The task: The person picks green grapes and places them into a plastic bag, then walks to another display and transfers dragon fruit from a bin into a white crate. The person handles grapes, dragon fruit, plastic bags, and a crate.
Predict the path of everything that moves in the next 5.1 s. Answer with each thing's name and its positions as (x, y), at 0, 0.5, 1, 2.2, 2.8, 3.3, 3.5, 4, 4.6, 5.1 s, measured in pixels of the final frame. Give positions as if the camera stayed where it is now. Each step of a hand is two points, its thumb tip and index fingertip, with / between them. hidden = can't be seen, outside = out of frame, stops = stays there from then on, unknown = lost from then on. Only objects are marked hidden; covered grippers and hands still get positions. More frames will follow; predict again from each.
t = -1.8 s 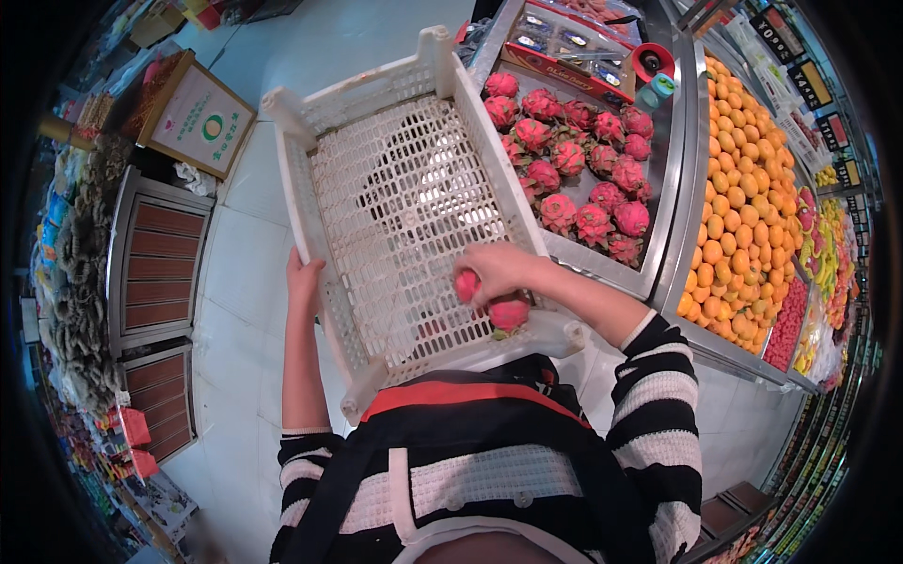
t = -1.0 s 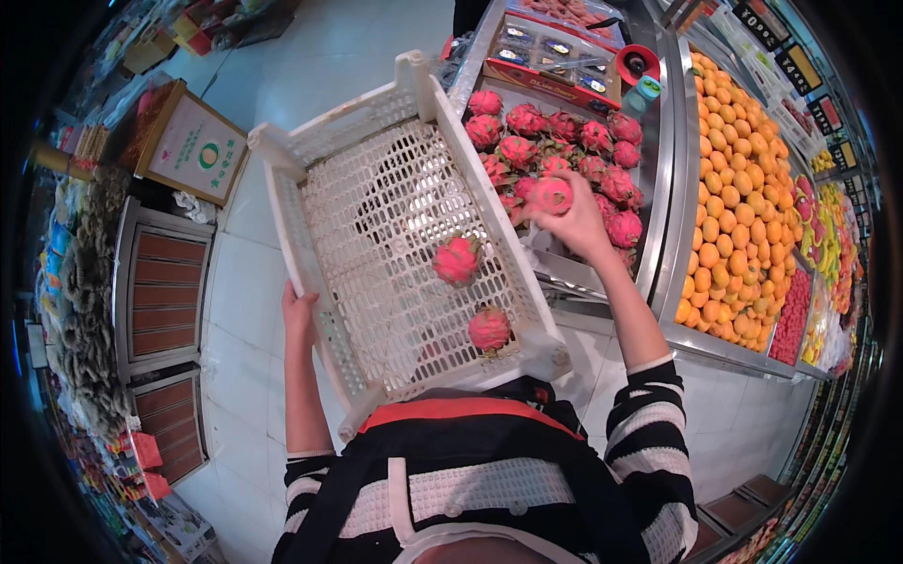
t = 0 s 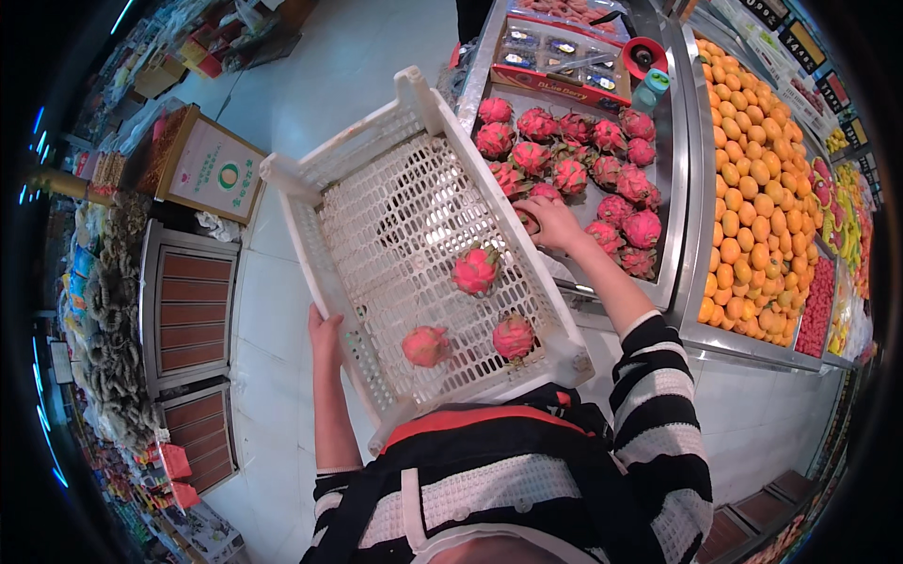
white plastic crate: (420, 261) (423, 259) (423, 254) (415, 253) (421, 249) (429, 241) (427, 242) (425, 242) (429, 243) (432, 247)
pink dragon fruit: (526, 220) (546, 223) (490, 295) stops
pink dragon fruit: (545, 195) (547, 191) (550, 187) (536, 260) stops
pink dragon fruit: (504, 178) (504, 178) (504, 178) (494, 176) (553, 182) (414, 296) stops
pink dragon fruit: (529, 158) (529, 158) (529, 158) (529, 158) (529, 158) (529, 158) (524, 156) (473, 158) (446, 216) (446, 216)
pink dragon fruit: (494, 140) (494, 140) (494, 140) (494, 140) (494, 140) (494, 140) (494, 140) (494, 140) (494, 136) (510, 129)
left hand: (339, 316)/(330, 298) (342, 316)/(332, 299) (342, 320)/(331, 300) (345, 328)/(334, 310) (345, 327)/(334, 308) (354, 316)/(340, 295) (355, 321)/(341, 300) (361, 317)/(346, 301) stops
right hand: (528, 230)/(522, 204) (542, 256)/(545, 207) (538, 208)/(538, 186) (500, 191)/(490, 158) (542, 201)/(561, 171) (482, 212)/(478, 187) (518, 169)/(517, 137) (476, 196)/(463, 149) (502, 152)/(492, 120) (504, 143)/(517, 117)

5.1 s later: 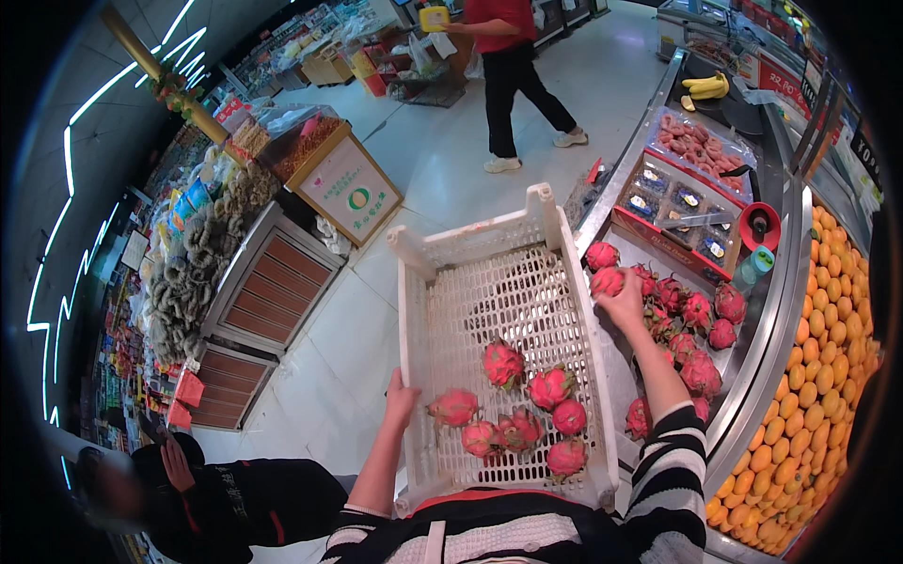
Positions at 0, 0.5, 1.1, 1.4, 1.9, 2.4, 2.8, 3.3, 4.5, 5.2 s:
white plastic crate: (501, 360) (509, 353) (512, 355) (515, 352) (509, 357) (513, 354) stops
pink dragon fruit: (608, 282) (513, 358) (568, 322) stops
pink dragon fruit: (642, 281) (642, 281) (628, 284) (637, 264) (511, 329) (459, 280) stops
pink dragon fruit: (601, 255) (601, 255) (601, 255) (601, 255) (601, 255) (606, 255) (605, 256) (599, 228) (556, 284) (556, 284)
pink dragon fruit: (669, 293) (669, 293) (669, 293) (669, 293) (669, 293) (669, 293) (669, 293) (669, 293) (657, 287) (655, 280)
left hand: (416, 390)/(410, 370) (420, 381)/(416, 360) (424, 383)/(418, 361) (428, 379)/(418, 358) (427, 377)/(416, 356) (427, 381)/(416, 362) (431, 377)/(418, 360) (433, 371)/(422, 356) stops
right hand: (599, 292)/(620, 268) (524, 378)/(515, 339) (629, 300)/(624, 269) (630, 274)/(641, 248) (528, 350)/(508, 315) (610, 254)/(608, 240) (593, 264)/(602, 244) (588, 251)/(604, 219) (644, 311)/(661, 273) (646, 293)/(658, 262)

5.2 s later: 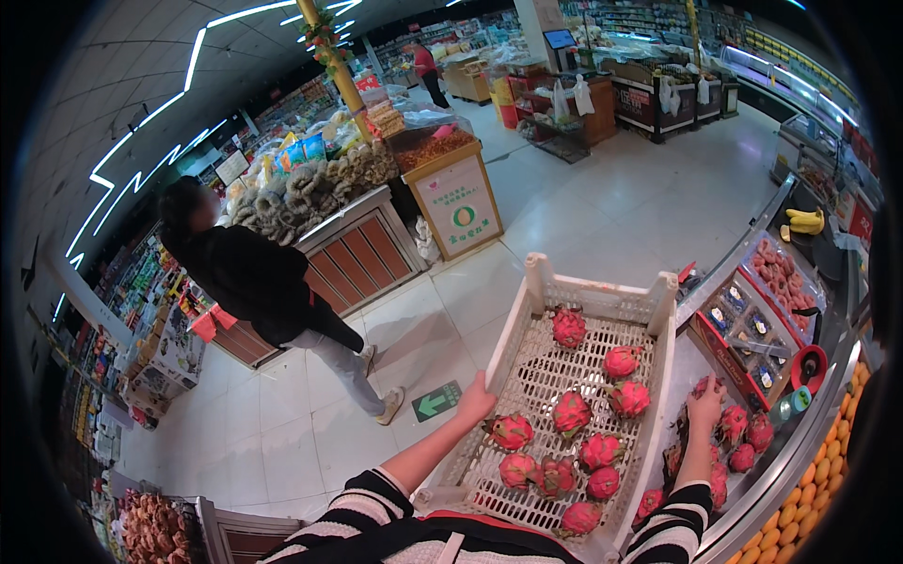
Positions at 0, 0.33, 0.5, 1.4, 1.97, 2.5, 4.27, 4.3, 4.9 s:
white plastic crate: (570, 412) (572, 408) (573, 401) (599, 389) (587, 413) (586, 409) (597, 399) (596, 398) (599, 416)
pink dragon fruit: (707, 389) (710, 394) (705, 395) (630, 351) (601, 351) stops
greenish dragon fruit: (691, 425) (691, 425) (691, 425) (629, 395) (585, 380) stops
left hand: (490, 394)/(484, 377) (493, 394)/(483, 375) (493, 394)/(484, 378) (523, 380)/(518, 365) (520, 381)/(513, 360) (523, 378)/(513, 360) (536, 383)/(530, 368) stops
right hand: (694, 399)/(715, 374) (697, 402)/(721, 381) (695, 403)/(717, 383) (645, 361)/(647, 342) (689, 398)/(696, 383) (666, 479)/(689, 449) (738, 356)/(745, 353) (743, 367)/(755, 362) (725, 418)/(743, 402)

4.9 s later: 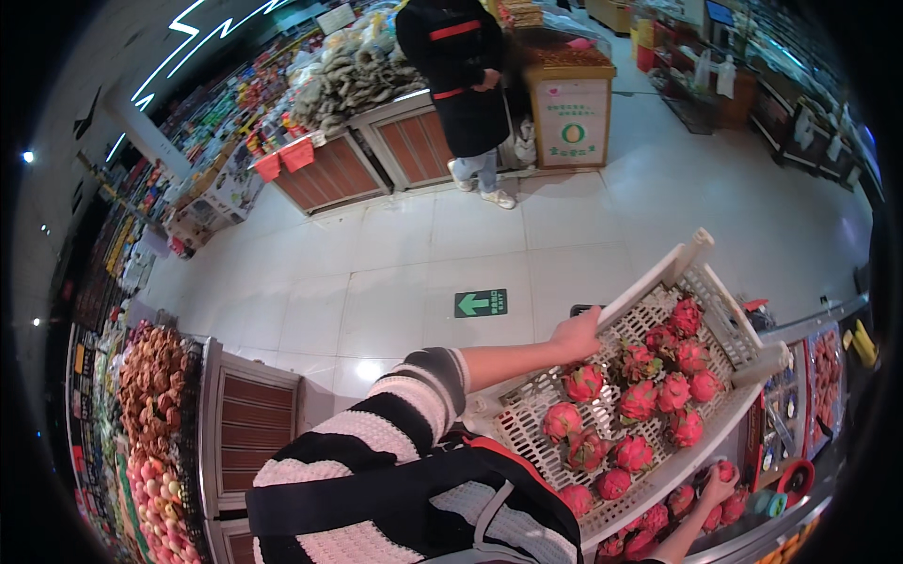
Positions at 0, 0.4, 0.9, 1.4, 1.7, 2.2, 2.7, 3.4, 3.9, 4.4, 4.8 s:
white plastic crate: (632, 402) (633, 408) (653, 412) stops
pink dragon fruit: (724, 472) (689, 417) (619, 421) (619, 421) (619, 421) (619, 421) (619, 421) (619, 421) (619, 421) hidden hidden
pink dragon fruit: hidden hidden (647, 546) (658, 561) (596, 522) hidden hidden (606, 501) stops
pink dragon fruit: hidden hidden hidden (670, 532) (637, 507) hidden hidden hidden hidden hidden hidden
pink dragon fruit: hidden hidden (629, 524) (629, 524) (629, 524) (618, 529) (621, 528) (662, 391) (641, 378) (661, 400) (661, 400)
pink dragon fruit: hidden hidden (616, 551) (616, 551) (616, 551) (613, 550) (617, 545) (658, 454) (660, 438) (668, 439) (669, 438)
pink dragon fruit: hidden hidden (654, 519) (654, 519) (654, 519) (654, 519) (654, 519) (654, 519) (654, 516) (730, 463) (734, 410)
left hand: (594, 341)/(592, 320) (601, 338)/(601, 320) (636, 366)/(654, 339) (654, 521)/(662, 522) (668, 483)/(675, 481) (613, 538)/(630, 529) (611, 530)/(624, 521) (628, 388)/(661, 364) (616, 355)/(641, 343) (648, 462)/(684, 454) (652, 450)/(683, 424)
right hand: (719, 469)/(740, 465) (675, 430)/(709, 404) (680, 520)/(707, 515) (650, 551)/(665, 552) (579, 522)/(606, 505) (606, 545)/(633, 541) (607, 544)/(633, 547) (651, 485)/(683, 464) (650, 518)/(676, 510) (707, 465)/(746, 462) (718, 461)/(733, 456)

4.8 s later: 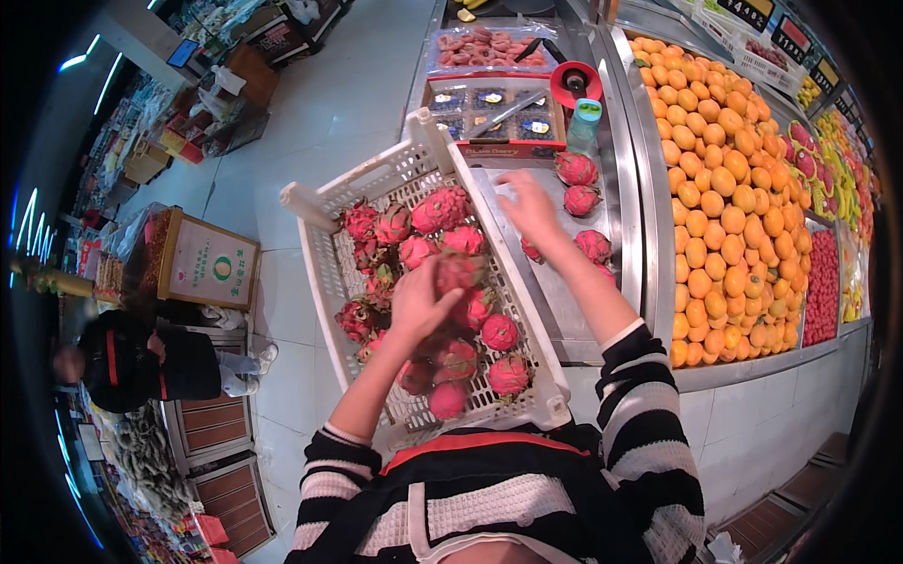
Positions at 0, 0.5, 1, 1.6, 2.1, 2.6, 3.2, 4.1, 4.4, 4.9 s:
pink dragon fruit: (456, 274) (452, 269) (398, 306) (398, 306) (398, 306) hidden hidden hidden hidden hidden
pink dragon fruit: (532, 247) (535, 225) (468, 240) (449, 225) (449, 225) (449, 225) hidden hidden hidden hidden
pink dragon fruit: (591, 247) (591, 247) (591, 247) (559, 217) (486, 269) (486, 269) hidden hidden hidden hidden
pink dragon fruit: (604, 276) (604, 276) (604, 276) (604, 276) (603, 274) (603, 273) (594, 182) (532, 173) (398, 238) (428, 233)
pink dragon fruit: (576, 169) (576, 169) (576, 169) (576, 169) (576, 169) (576, 169) (560, 171) (493, 144) (362, 241) (356, 239)
pink dragon fruit: (581, 200) (581, 200) (581, 200) (581, 200) (581, 200) (581, 200) (560, 210) (505, 210) (386, 285) hidden
left hand: (462, 297)/(442, 258) (457, 288)/(443, 246) (347, 340)/(335, 329) (369, 369)/(352, 345) (400, 364)/(375, 345) (432, 304)/(405, 275) (570, 172)/(542, 188) (497, 158)/(471, 155) (372, 254)/(350, 242) (365, 291)/(345, 273)
right hand: (502, 207)/(502, 187) (524, 241)/(535, 210) (479, 247)/(479, 218) (546, 236)/(554, 199) (517, 272)/(508, 249) (594, 290)/(591, 262) (593, 181)/(598, 177) (535, 190)/(530, 146) (392, 230)/(396, 213) (398, 175)/(403, 164)

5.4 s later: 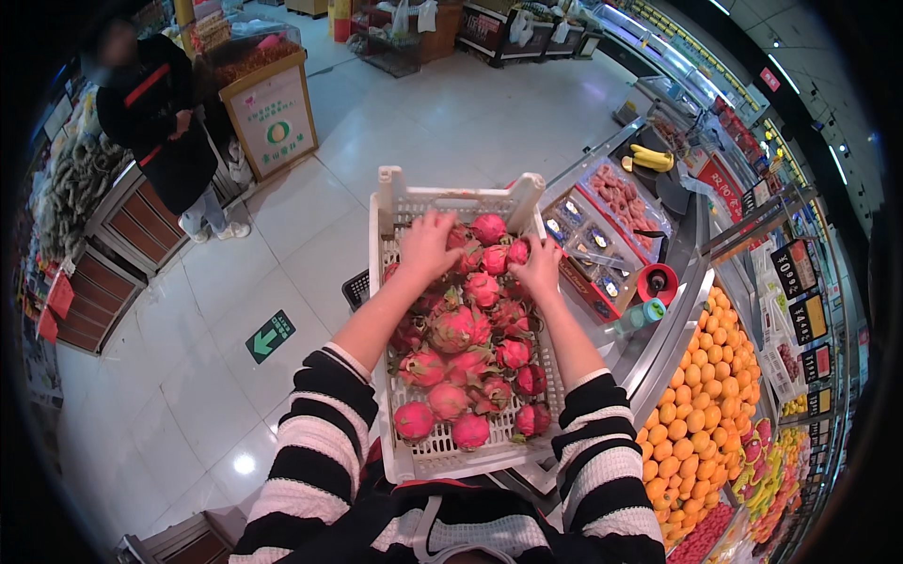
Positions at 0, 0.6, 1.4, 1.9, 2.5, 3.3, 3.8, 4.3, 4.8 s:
white plastic crate: (463, 327) (463, 327) (468, 333) (467, 329) (515, 324) (525, 327) stops
pink dragon fruit: (454, 243) (441, 312) stops
left hand: (455, 253)/(449, 215) (384, 313)/(377, 279) (400, 234)/(388, 212) (378, 265)/(371, 242) (436, 345)/(406, 322) (402, 419)/(394, 409) (344, 454)/(343, 458) (351, 520)/(347, 515) (354, 540)/(354, 536)
right hand: (517, 265)/(526, 236) (490, 324)/(501, 296) (501, 448)/(507, 437) (497, 464)/(497, 450) (614, 392)/(608, 385) (580, 467)/(585, 461) (488, 490)/(515, 463) outside outside

